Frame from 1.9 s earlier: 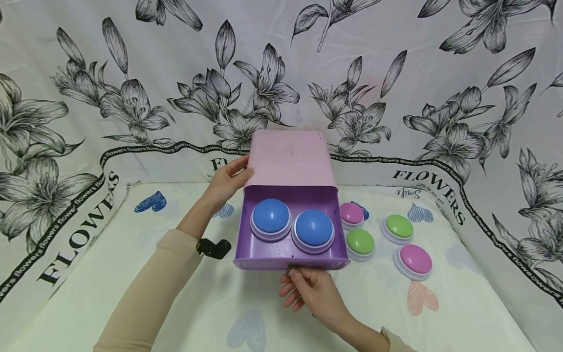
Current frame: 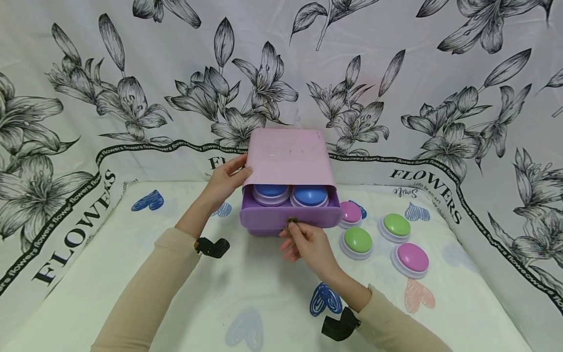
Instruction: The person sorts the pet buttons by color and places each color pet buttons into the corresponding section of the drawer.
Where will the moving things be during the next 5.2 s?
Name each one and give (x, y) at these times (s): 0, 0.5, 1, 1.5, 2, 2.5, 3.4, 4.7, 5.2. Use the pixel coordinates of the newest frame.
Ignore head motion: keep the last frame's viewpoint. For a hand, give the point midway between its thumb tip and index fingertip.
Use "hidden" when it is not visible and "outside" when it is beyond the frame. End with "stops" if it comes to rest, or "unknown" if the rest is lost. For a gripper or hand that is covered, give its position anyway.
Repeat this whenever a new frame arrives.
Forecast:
purple drawer: (290, 209) (290, 202) (290, 197) stops
right hand: (278, 232) (278, 218) (276, 209) (276, 204) (275, 202) (279, 208) (282, 223) (275, 224) (276, 227)

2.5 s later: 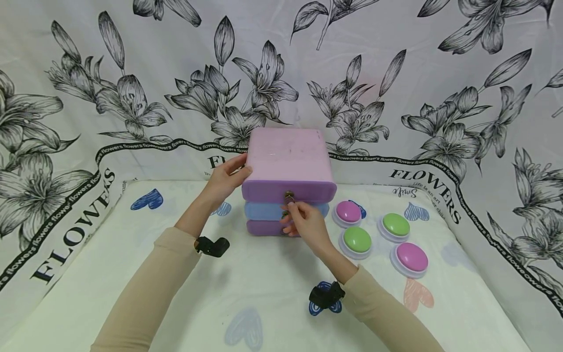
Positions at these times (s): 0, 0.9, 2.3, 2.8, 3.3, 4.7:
blue drawer: (280, 211) (280, 211) (285, 211) (285, 213) (287, 215) (288, 224)
right hand: (279, 207) (282, 222) (275, 223) (275, 226) (274, 228) (276, 246)

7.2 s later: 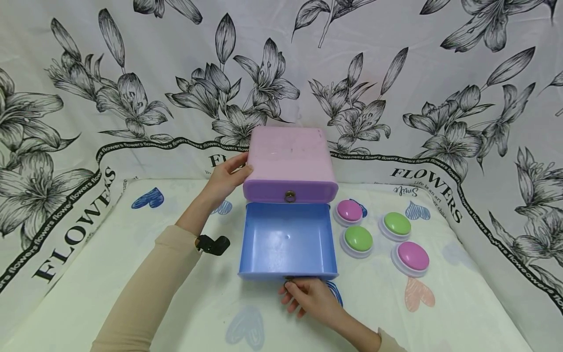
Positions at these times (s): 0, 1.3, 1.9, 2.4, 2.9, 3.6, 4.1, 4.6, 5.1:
green pet button: (358, 241) (358, 241) (358, 241) (358, 241) (358, 241) (358, 240) (358, 240) (359, 237) (357, 228)
right hand: (276, 293) (288, 297) (319, 303) (345, 260) (356, 238) (356, 237) (356, 239) (357, 236) (356, 228)

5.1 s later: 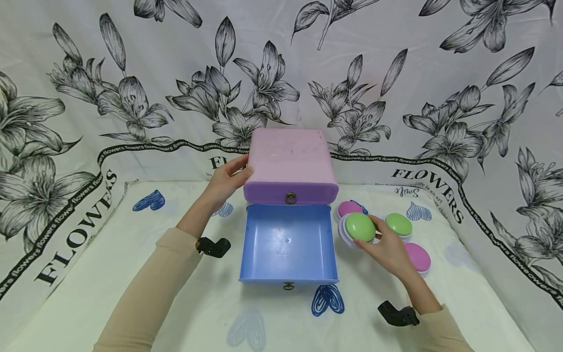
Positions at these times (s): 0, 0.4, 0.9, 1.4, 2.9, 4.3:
green pet button: (358, 229) (355, 223) (326, 227) (299, 228) (271, 230) (272, 231)
right hand: (357, 229) (353, 225) (325, 228) (296, 228) (265, 229) (279, 225)

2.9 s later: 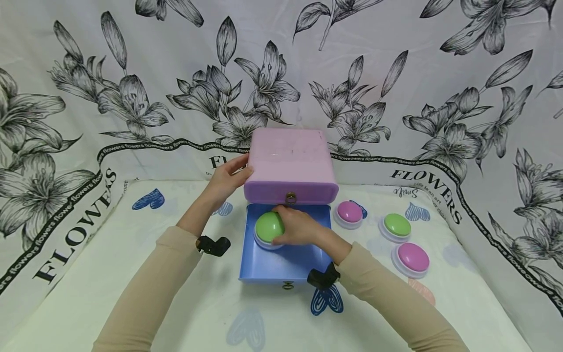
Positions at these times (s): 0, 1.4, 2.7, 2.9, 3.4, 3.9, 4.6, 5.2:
green pet button: (396, 227) (396, 227) (396, 227) (396, 227) (396, 227) (395, 226) (394, 225) (384, 213)
right hand: (265, 228) (280, 225) (378, 197) (385, 201) (394, 216) (395, 224) (393, 224) (382, 212)

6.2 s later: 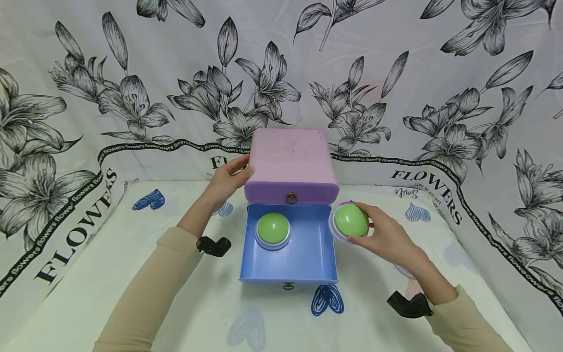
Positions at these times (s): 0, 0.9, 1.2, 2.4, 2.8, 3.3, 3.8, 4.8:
green pet button: (349, 222) (314, 241) (309, 246) (305, 251) stops
right hand: (347, 223) (310, 241) (304, 246) (299, 251) (296, 247) (289, 250) (283, 283) (279, 308)

